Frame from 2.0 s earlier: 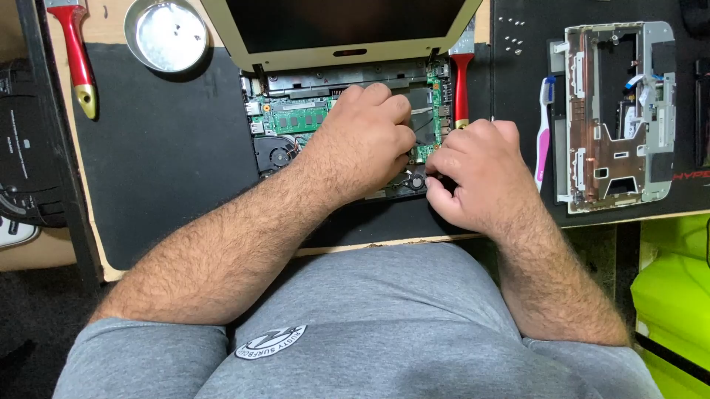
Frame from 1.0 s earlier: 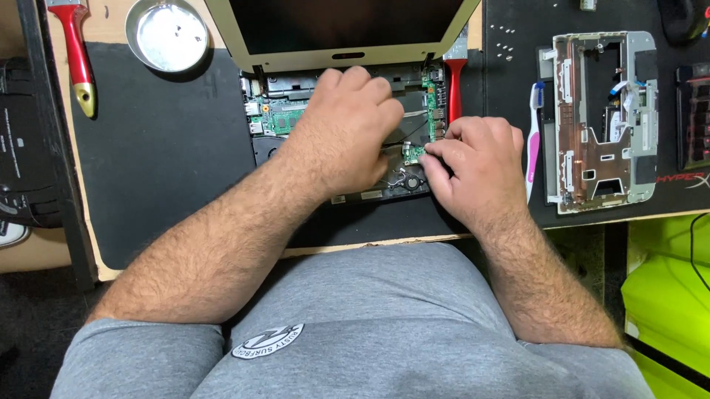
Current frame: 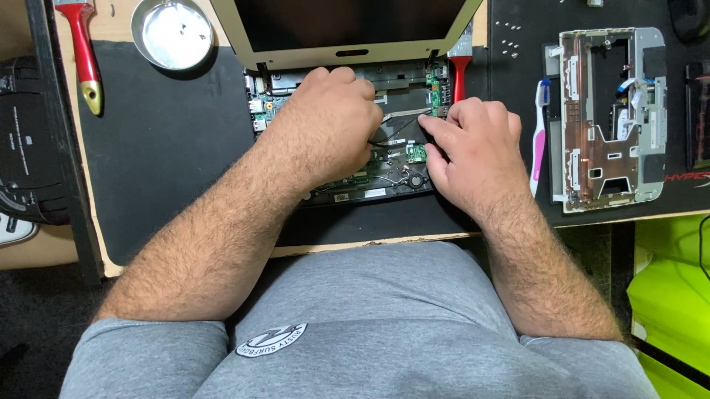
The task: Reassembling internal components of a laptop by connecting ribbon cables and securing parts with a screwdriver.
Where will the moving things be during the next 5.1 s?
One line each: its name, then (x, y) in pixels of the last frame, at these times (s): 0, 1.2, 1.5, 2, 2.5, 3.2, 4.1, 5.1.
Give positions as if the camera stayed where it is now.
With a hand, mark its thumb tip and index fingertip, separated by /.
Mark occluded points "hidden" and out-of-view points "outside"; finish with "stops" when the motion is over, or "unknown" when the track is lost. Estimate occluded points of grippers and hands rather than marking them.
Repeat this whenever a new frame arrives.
orange-red screwdriver: hidden (515, 168) (515, 168) (515, 168) (599, 115) (573, 77) (490, 199) (496, 233)
left hand: (368, 145)/(364, 132) (399, 177)/(400, 154) (396, 186)/(399, 161) (400, 175)/(395, 153) (415, 183)/(392, 153) (409, 172)/(398, 151) (425, 137)/(429, 140) (428, 159)/(438, 157)
right hand: (431, 149)/(423, 119) (457, 177)/(467, 158) (441, 188)/(455, 165) (486, 194)/(498, 161) (559, 123)/(570, 103) (560, 79)/(569, 63) (505, 163)/(514, 145) (495, 183)/(500, 168)

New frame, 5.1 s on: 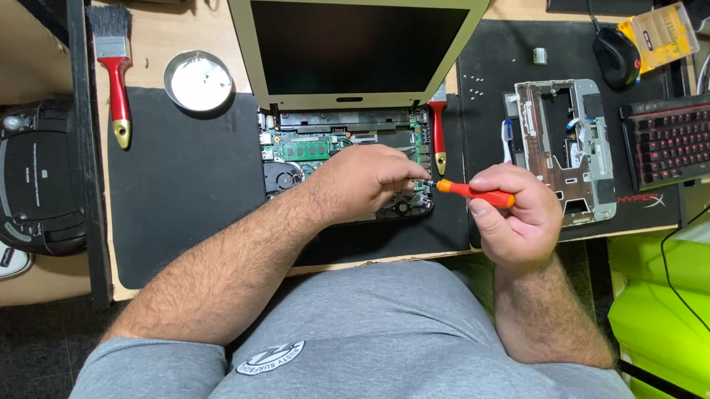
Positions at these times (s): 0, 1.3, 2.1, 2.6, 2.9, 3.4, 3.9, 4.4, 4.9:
orange-red screwdriver: (468, 192) (478, 198) (476, 201) (494, 177) (472, 109) (432, 97) (409, 96) (402, 92) (419, 90)
left hand: (416, 181)/(424, 180) (417, 196)/(410, 190) (415, 201)/(413, 200) (417, 212)/(410, 177) (407, 218)/(404, 195) (401, 213)/(398, 195) (398, 219)/(398, 199) stops
right hand: (473, 198)/(476, 187) (467, 198)/(482, 164) (450, 208)/(484, 183) (467, 184)/(512, 158) (458, 108)/(494, 86) (443, 106)/(468, 84) (438, 104)/(455, 85) (450, 100)/(456, 93) (439, 86)/(464, 105)

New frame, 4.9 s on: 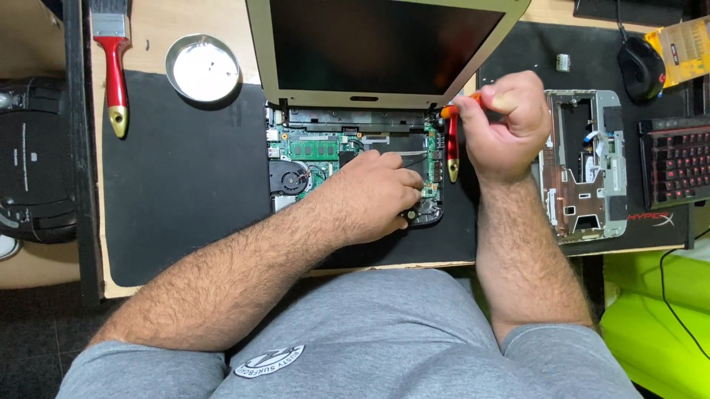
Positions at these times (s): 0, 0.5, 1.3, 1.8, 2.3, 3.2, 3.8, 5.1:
right hand: (461, 90)/(486, 112) (457, 95)/(470, 101) (455, 102)/(478, 105) (463, 93)/(477, 99) (451, 99)/(479, 108) (447, 100)/(470, 103) (450, 100)/(468, 105) (449, 96)/(467, 91)

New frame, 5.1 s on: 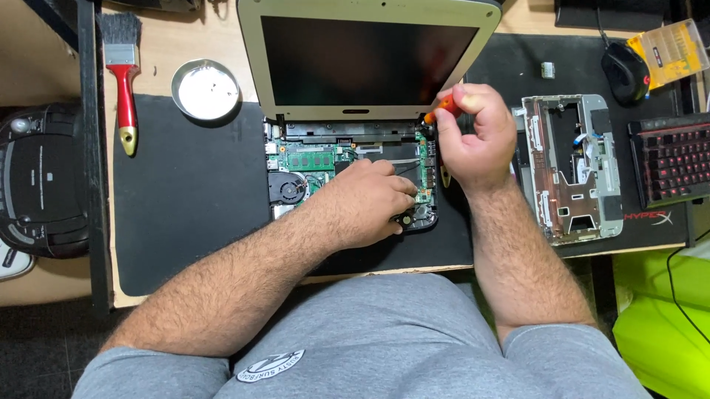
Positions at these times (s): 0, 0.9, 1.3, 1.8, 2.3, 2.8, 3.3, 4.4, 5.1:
orange-red screwdriver: (442, 109) (443, 109) (441, 112) (442, 113) (486, 111) (587, 86) (527, 100) (493, 159) (482, 176)
left hand: (400, 230)/(402, 207) (400, 230)/(403, 207) (400, 229)/(403, 207) (400, 230)/(403, 207) (398, 230)/(402, 207) (394, 232)/(405, 205) (398, 227)/(405, 204) (422, 190)/(437, 165) (424, 192)/(421, 189)
right hand: (435, 105)/(451, 99) (431, 106)/(451, 96) (432, 111)/(451, 102) (431, 112)/(452, 106) (494, 96)/(511, 92) (593, 84)/(628, 76) (523, 98)/(545, 87) (512, 155)/(540, 138) (493, 184)/(531, 162)

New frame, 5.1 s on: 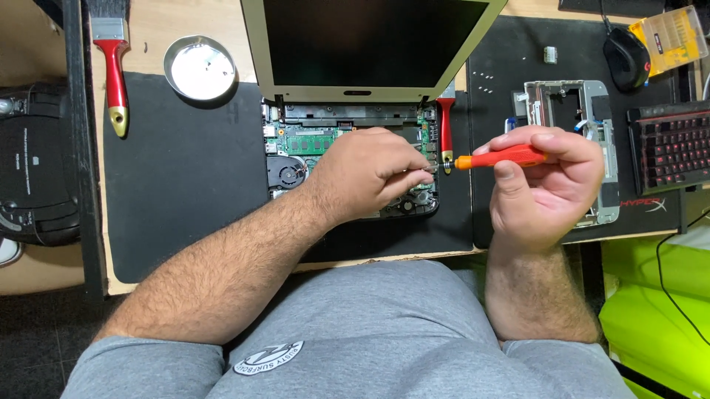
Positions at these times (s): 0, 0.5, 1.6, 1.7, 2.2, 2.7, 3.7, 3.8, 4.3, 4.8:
orange-red screwdriver: (491, 160) (490, 168) (483, 172) (480, 174) (481, 168) (483, 164) (480, 166) (480, 167) (482, 167) (452, 184)
left hand: (429, 176)/(426, 174) (431, 183)/(423, 176) (393, 195)/(402, 179) (391, 212)/(403, 197) (401, 187)/(394, 181) (394, 184)/(404, 186) (405, 193)/(399, 184) (410, 186)/(404, 183) (414, 177)/(412, 180) (411, 174)/(409, 178)
right hand: (503, 167)/(542, 145) (494, 176)/(534, 156) (485, 175)/(510, 159) (482, 175)/(505, 161) (487, 167)/(509, 156) (490, 165)/(510, 153) (491, 163)/(508, 153) (489, 163)/(506, 153) (487, 162)/(506, 154) (448, 186)/(466, 178)

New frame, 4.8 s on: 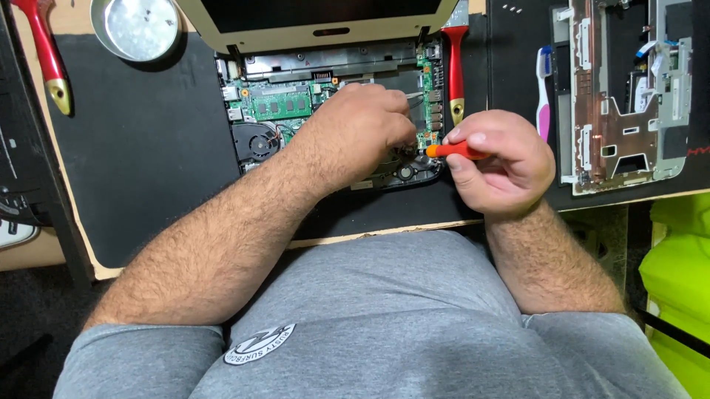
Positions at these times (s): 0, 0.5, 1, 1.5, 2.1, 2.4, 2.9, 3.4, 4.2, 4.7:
orange-red screwdriver: (453, 150) (441, 155) (443, 155) (435, 159) (432, 159) (432, 160) (425, 158) stops
left hand: (406, 136)/(404, 140) (404, 137)/(406, 140) (396, 146)/(396, 148) (397, 145)/(396, 145) (395, 147)/(394, 145) (395, 147)/(395, 146) (395, 146)/(395, 145) (393, 146)/(394, 148) (400, 143)/(397, 142) (395, 144)/(387, 144)
right hand: (447, 152)/(471, 141) (434, 162)/(455, 152) (440, 161)/(461, 151) (428, 167)/(445, 161) (426, 170)/(442, 164) (426, 168)/(441, 162) (422, 170)/(428, 159) (414, 170)/(442, 164) (406, 174)/(429, 167) (412, 165)/(434, 162)

